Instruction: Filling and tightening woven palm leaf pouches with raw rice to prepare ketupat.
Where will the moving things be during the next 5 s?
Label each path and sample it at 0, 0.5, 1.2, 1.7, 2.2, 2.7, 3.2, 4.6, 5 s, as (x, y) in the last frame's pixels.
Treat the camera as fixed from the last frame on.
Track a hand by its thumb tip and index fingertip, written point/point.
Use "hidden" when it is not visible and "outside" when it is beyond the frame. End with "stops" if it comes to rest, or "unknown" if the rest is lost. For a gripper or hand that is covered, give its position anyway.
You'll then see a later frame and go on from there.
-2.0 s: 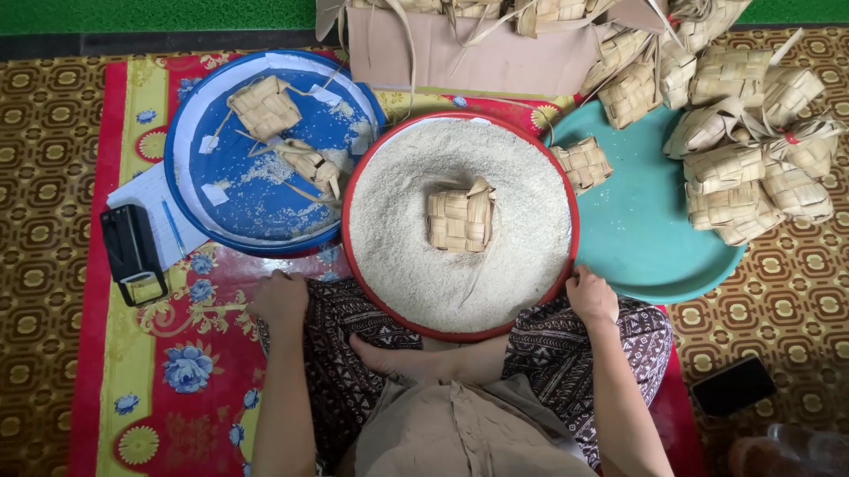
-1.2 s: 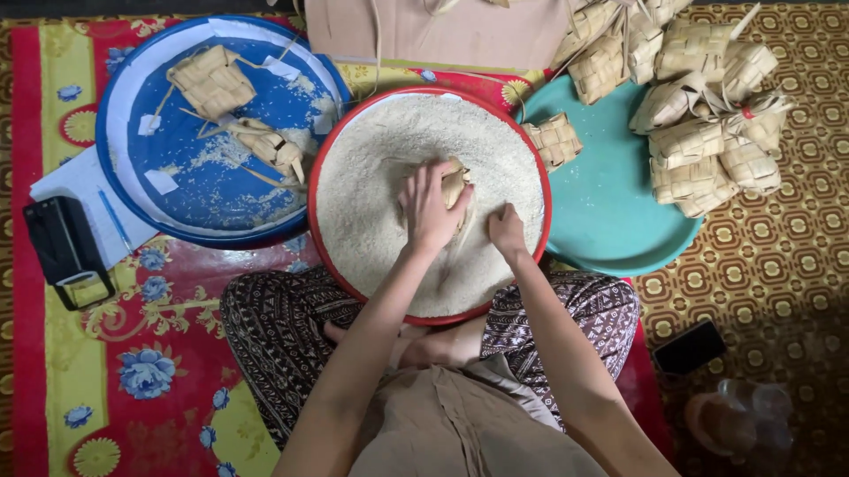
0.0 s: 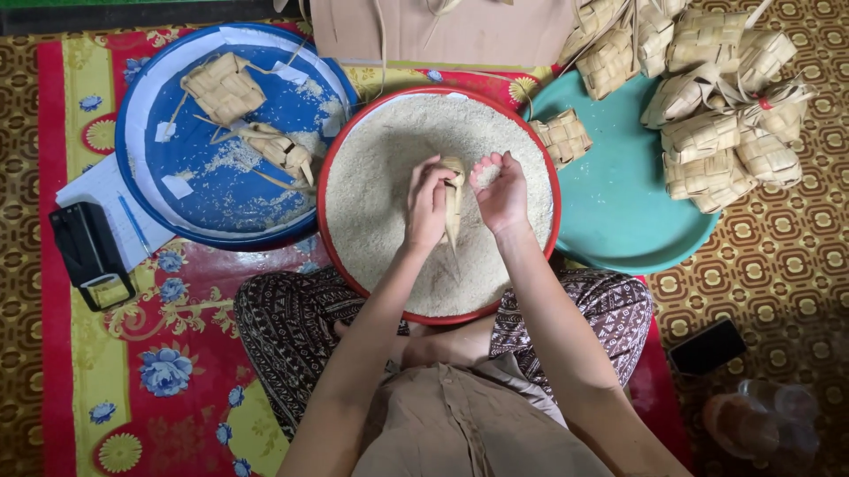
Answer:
woven palm leaf pouch: (444, 195) (442, 197) (423, 188) (403, 172) (414, 187) (443, 199) (439, 202) (433, 206) (431, 206)
left hand: (438, 179)/(452, 177) (471, 203)/(456, 166) (430, 181)/(416, 148) (406, 154)/(389, 125) (414, 176)/(400, 148) (465, 204)/(456, 173) (458, 203)/(451, 173) (441, 245)/(450, 197) (440, 248)/(445, 200)
right hand: (506, 153)/(492, 155) (489, 142)/(467, 150) (462, 205)/(451, 194) (403, 266)/(389, 244) (434, 217)/(433, 201) (491, 189)/(488, 186) (486, 188)/(483, 180) (447, 241)/(456, 227) (459, 225)/(462, 212)

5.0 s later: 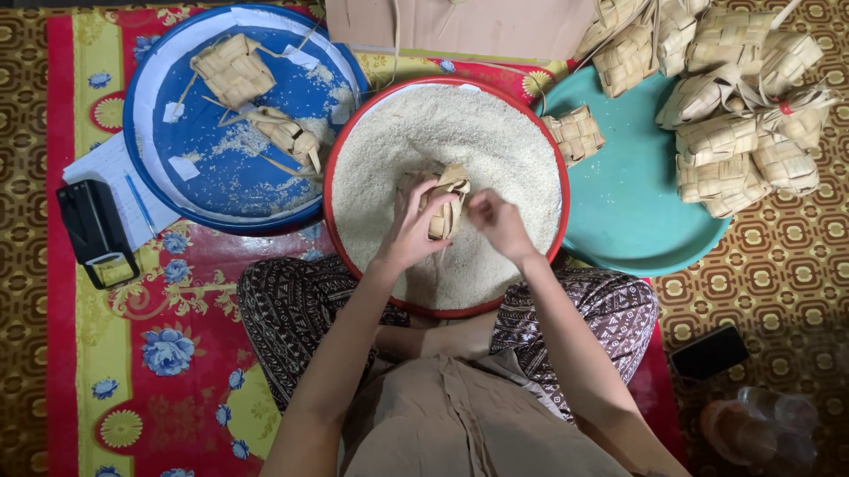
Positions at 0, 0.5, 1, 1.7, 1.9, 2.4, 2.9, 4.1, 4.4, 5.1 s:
left hand: (447, 243)/(454, 195) (450, 249)/(456, 204) (456, 255)/(459, 205) (469, 199)/(472, 188) (472, 208)/(472, 186) (469, 204)/(470, 181) (471, 207)/(461, 183) (476, 210)/(466, 185) (473, 211)/(468, 184) (474, 209)/(460, 190)
right hand: (467, 221)/(470, 208) (450, 167)/(453, 175) (441, 171)/(445, 169) (451, 154)/(452, 148) (495, 166)/(488, 163) (506, 174)/(500, 173) (499, 148)/(479, 161) (495, 158)/(472, 167) (484, 174)/(473, 169) (455, 164)/(443, 178)

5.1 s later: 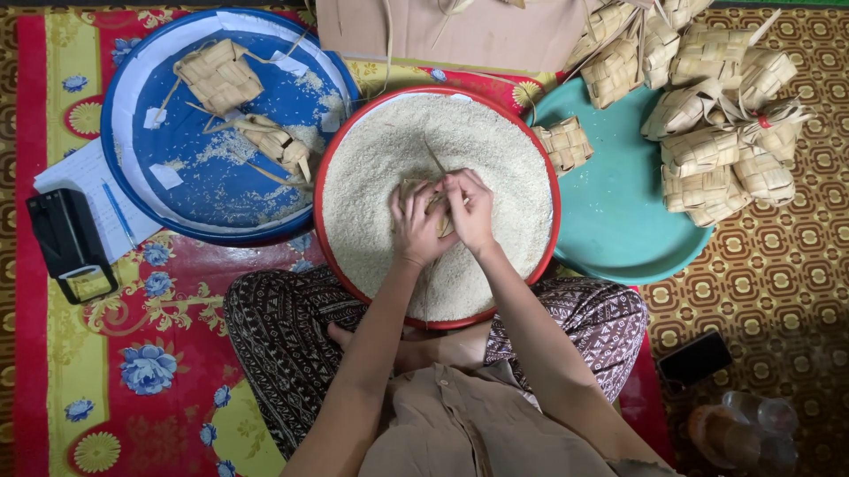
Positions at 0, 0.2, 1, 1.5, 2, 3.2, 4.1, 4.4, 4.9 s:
right hand: (447, 174)/(434, 188) (491, 173)/(477, 176) (470, 181)/(453, 185) (510, 187)/(499, 184) (482, 173)/(464, 180) (479, 183)/(470, 179) (474, 184)/(467, 179) (505, 181)/(492, 178) (493, 173)/(482, 171)

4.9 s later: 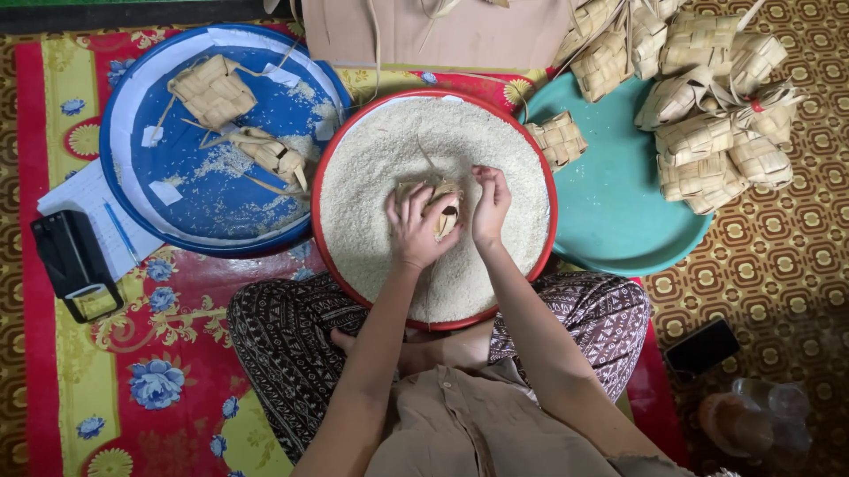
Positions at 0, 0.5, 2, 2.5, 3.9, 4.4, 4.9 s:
right hand: (485, 170)/(474, 169) (495, 171)/(480, 171) (471, 187)/(459, 183) (481, 169)/(456, 179) (475, 180)/(465, 182) (461, 172)/(446, 188) (496, 181)/(482, 182)

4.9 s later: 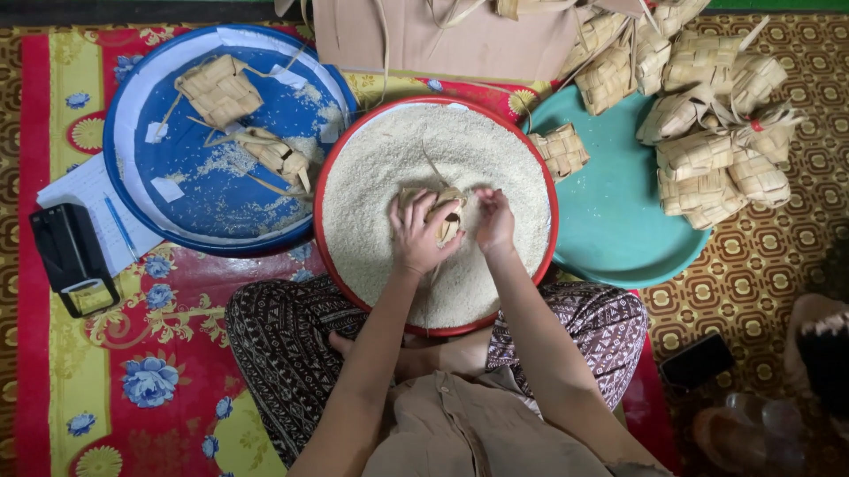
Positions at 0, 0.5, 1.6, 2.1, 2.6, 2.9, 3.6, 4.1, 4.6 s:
right hand: (500, 191)/(486, 192) (462, 180)/(448, 194) (458, 184)/(446, 198) (501, 196)/(491, 196) (469, 182)/(454, 192) (474, 193)/(466, 195) (474, 189)/(462, 196) (509, 189)/(496, 191) (487, 182)/(471, 186)

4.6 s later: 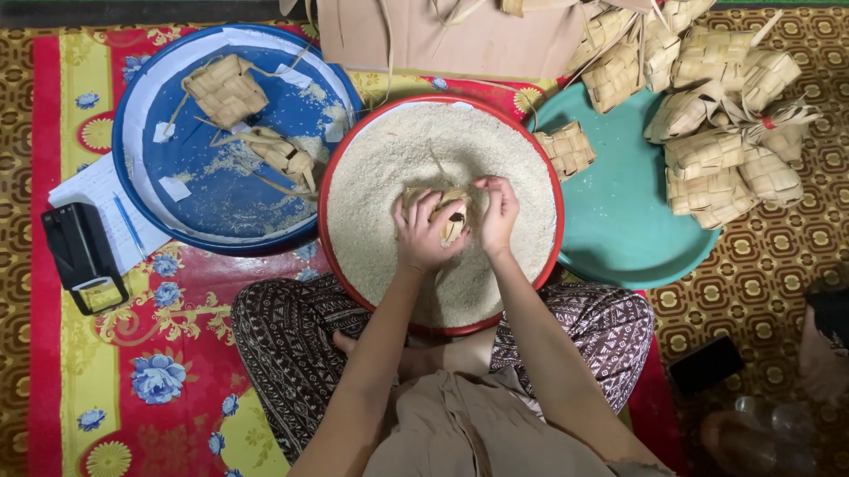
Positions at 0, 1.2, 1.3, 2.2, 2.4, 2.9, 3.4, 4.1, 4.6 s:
right hand: (492, 178)/(476, 182) (495, 186)/(471, 192) (504, 191)/(494, 192) (485, 193)/(475, 189) (508, 188)/(496, 187) (493, 178)/(473, 188) (508, 193)/(498, 192) (476, 199)/(472, 197) (498, 183)/(484, 184)

